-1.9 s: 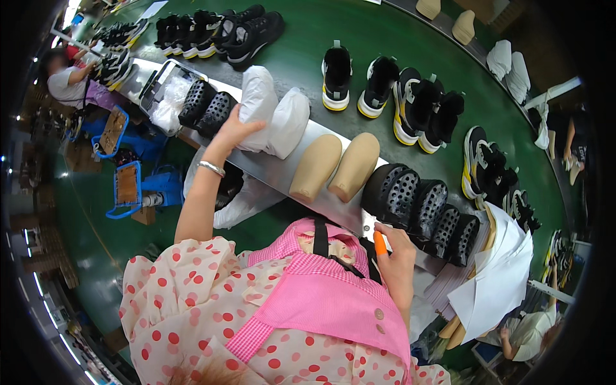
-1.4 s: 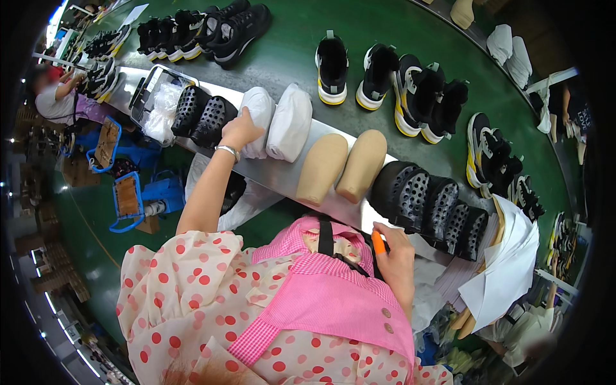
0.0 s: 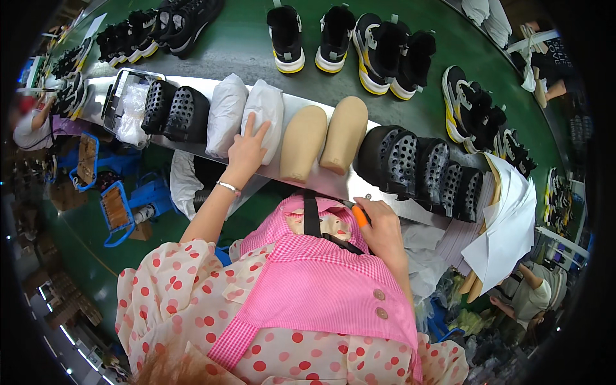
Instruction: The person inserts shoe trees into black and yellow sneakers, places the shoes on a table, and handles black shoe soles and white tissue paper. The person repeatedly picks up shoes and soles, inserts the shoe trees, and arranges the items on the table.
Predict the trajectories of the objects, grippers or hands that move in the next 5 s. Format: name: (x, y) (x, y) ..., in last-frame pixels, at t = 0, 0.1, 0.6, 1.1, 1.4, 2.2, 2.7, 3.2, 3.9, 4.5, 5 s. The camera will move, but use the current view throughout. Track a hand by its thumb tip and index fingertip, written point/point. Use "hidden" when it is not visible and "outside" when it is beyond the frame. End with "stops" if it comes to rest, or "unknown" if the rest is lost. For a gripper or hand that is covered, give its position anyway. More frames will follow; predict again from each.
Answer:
black and yellow sneaker: (286, 38) (286, 38) (286, 38) (291, 20) (310, 15) (339, 23) (334, 26) (326, 36) (306, 44) stops
black and yellow sneaker: (335, 38) (335, 38) (335, 38) (335, 38) (341, 21) (370, 23) (368, 33) (363, 51) (346, 46) stops
pair of black and yellow sneakers: (394, 57) (394, 57) (394, 57) (394, 57) (386, 48) (406, 60) stops
left hand: (263, 152)/(269, 122) (262, 153)/(266, 124) (309, 159)/(301, 124) (313, 42)/(283, 41) (327, 46)/(313, 45) (332, 51)/(334, 48) (324, 51)/(322, 39) (341, 52)/(325, 42) (348, 162)/(358, 137) (402, 160)/(369, 127) (398, 158)/(376, 135)
right hand: (357, 211)/(360, 200) (359, 212)/(361, 200) (379, 215)/(380, 204) (413, 114)/(417, 101) (384, 70)/(401, 69) (385, 68)/(388, 42) (397, 85)/(397, 67) (429, 184)/(435, 174) (388, 194)/(408, 196) (427, 190)/(443, 172) (435, 182)/(443, 170)

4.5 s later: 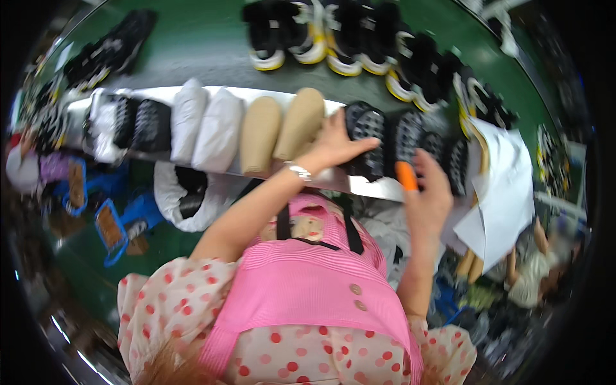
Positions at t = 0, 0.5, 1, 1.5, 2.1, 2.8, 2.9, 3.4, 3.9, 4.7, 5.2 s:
black perforated shoe tree stacks: (383, 140) (382, 153) (378, 152) (375, 160) (359, 199) (365, 200) (368, 200) (305, 149) (197, 126) (164, 124) (160, 126)
left hand: (373, 140)/(338, 110) (370, 138)/(346, 118) (295, 112)/(277, 91) (353, 123)/(338, 113) (341, 148)/(339, 157) (336, 169)/(328, 164) (335, 169)/(325, 166) (228, 126)/(257, 119) (153, 113)/(184, 114) (129, 116)/(158, 107) (121, 115)/(149, 105)
right hand: (403, 170)/(418, 148) (414, 161)/(423, 147) (417, 158)/(418, 147) (415, 171)/(411, 162) (385, 205)/(377, 197) (393, 199)/(382, 192) (396, 195)/(385, 188) (357, 138)/(339, 132) (244, 94)/(231, 103) (199, 87)/(206, 83) (201, 100)/(209, 90)

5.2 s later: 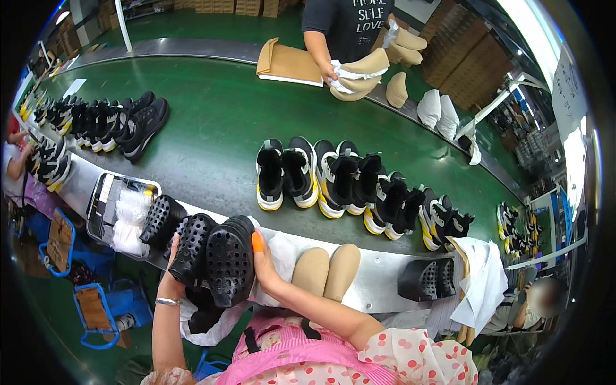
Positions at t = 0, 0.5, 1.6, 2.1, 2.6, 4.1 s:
white paper-wrapped shoe trees: (262, 269) (262, 269) (262, 269) (262, 269) (262, 269) (325, 266)
white paper-wrapped shoe trees: (280, 265) (280, 265) (280, 265) (280, 265) (280, 265) (355, 277)
beige shoe tree stack: (310, 271) (310, 271) (310, 271) (310, 271) (310, 271) (381, 281)
beige shoe tree stack: (342, 271) (342, 271) (342, 271) (342, 271) (342, 271) (403, 275)
black perforated shoe tree stacks: (215, 256) (219, 262) (255, 256) (250, 268) (238, 268) (259, 265)
left hand: (173, 232)/(201, 230) (171, 248)/(197, 242) (202, 238)/(227, 237) (205, 253)/(226, 255) (193, 271)/(204, 263) (343, 298)/(330, 267)
right hand: (257, 240)/(255, 229) (256, 233)/(237, 232) (294, 226)/(276, 222) (284, 243)/(261, 248) (268, 247)/(262, 242) (381, 301)/(397, 283)

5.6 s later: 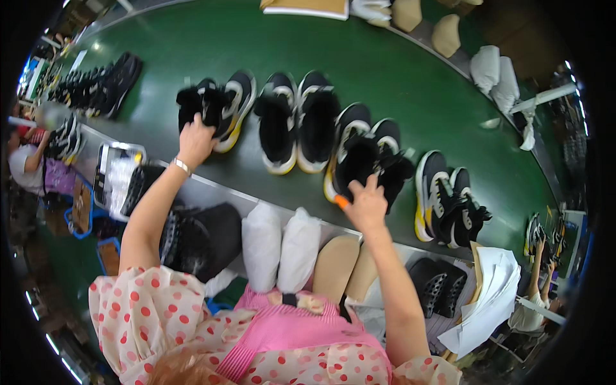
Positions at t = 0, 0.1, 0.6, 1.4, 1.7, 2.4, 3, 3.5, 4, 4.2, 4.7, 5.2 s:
black and yellow sneaker: (193, 108) (198, 106) (264, 124) (290, 129) (241, 127) stops
black and yellow sneaker: (229, 108) (235, 109) (319, 126) (337, 179) stops
pair of black and yellow sneakers: (369, 157) (367, 156) (419, 176) (433, 193) stops
nested pair of beige shoe trees: hidden hidden hidden outside outside outside (330, 88) (372, 290) (392, 275) (393, 278) (392, 284) (391, 286)
left hand: (217, 143)/(212, 132) (225, 142)/(221, 134) (310, 158)/(303, 150) (310, 180)/(317, 150) (318, 214)/(322, 186) (311, 181)/(311, 173) (313, 113)/(318, 108) (357, 280)/(361, 269) (358, 258)/(380, 245) (360, 259)/(383, 245) (355, 262)/(381, 244) (353, 264)/(380, 244)
right hand: (342, 198)/(353, 188) (337, 196)/(349, 188) (404, 214)/(414, 206) (424, 237)/(437, 220) (433, 297)/(441, 287) (435, 313)/(440, 306) (410, 316)/(414, 306) (383, 329)/(433, 276) (387, 310)/(423, 286) (386, 310)/(423, 291) (379, 319)/(426, 297) (379, 321)/(426, 299)

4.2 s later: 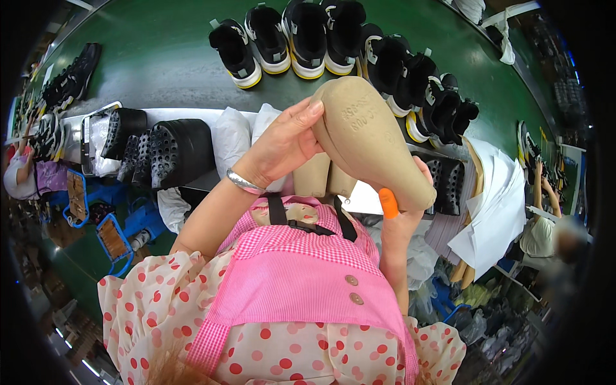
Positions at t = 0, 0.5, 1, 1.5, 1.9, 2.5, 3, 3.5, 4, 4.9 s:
nested pair of beige shoe trees: (371, 142) (368, 144) (366, 146) (366, 152) (413, 141) (435, 202) (446, 182) hidden hidden hidden
left hand: (315, 101)/(342, 95) (310, 105)/(338, 91) (307, 104)/(338, 93) (298, 108)/(329, 95) (273, 95)/(298, 79) (333, 112)/(322, 80) (313, 95)/(312, 81) unknown
right hand: (374, 185)/(412, 160) (366, 192)/(416, 162) (366, 194)/(417, 164) (364, 194)/(415, 164) (379, 183)/(421, 160) (358, 177)/(404, 153) (370, 172)/(421, 142) (369, 186)/(371, 173) (359, 192)/(360, 179) (354, 176)/(350, 167)

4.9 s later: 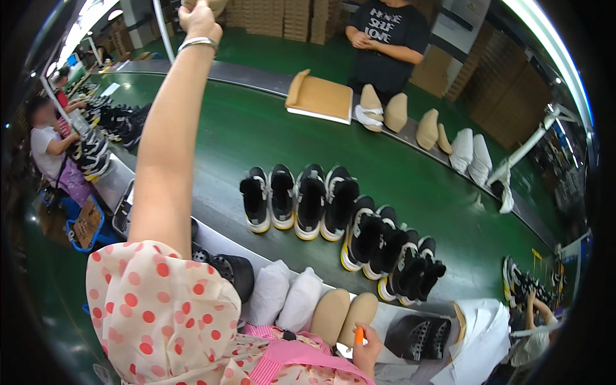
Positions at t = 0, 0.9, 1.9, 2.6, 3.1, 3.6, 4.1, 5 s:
black and yellow sneaker: (254, 199) (254, 199) (254, 199) (254, 199) (254, 199) (254, 199) (254, 199) (234, 182)
black and yellow sneaker: (281, 196) (281, 196) (281, 196) (281, 196) (281, 196) (281, 196) (281, 196) (261, 187)
nested pair of beige shoe trees: (207, 6) (343, 135) (346, 140) (411, 117) (411, 117) (411, 117) (411, 117) hidden
left hand: outside (323, 135)/(319, 138) (314, 147)/(312, 153) (293, 106)/(280, 90) (259, 138)/(250, 117) (264, 118)/(254, 91) (251, 129)/(246, 117) (249, 190)/(239, 193)
right hand: (360, 332)/(358, 326) (354, 343)/(356, 336) (354, 336)/(355, 330) (360, 337)/(361, 331) (364, 343)/(364, 338) (370, 355)/(370, 350) (367, 349)/(367, 342) (349, 275)/(356, 253)

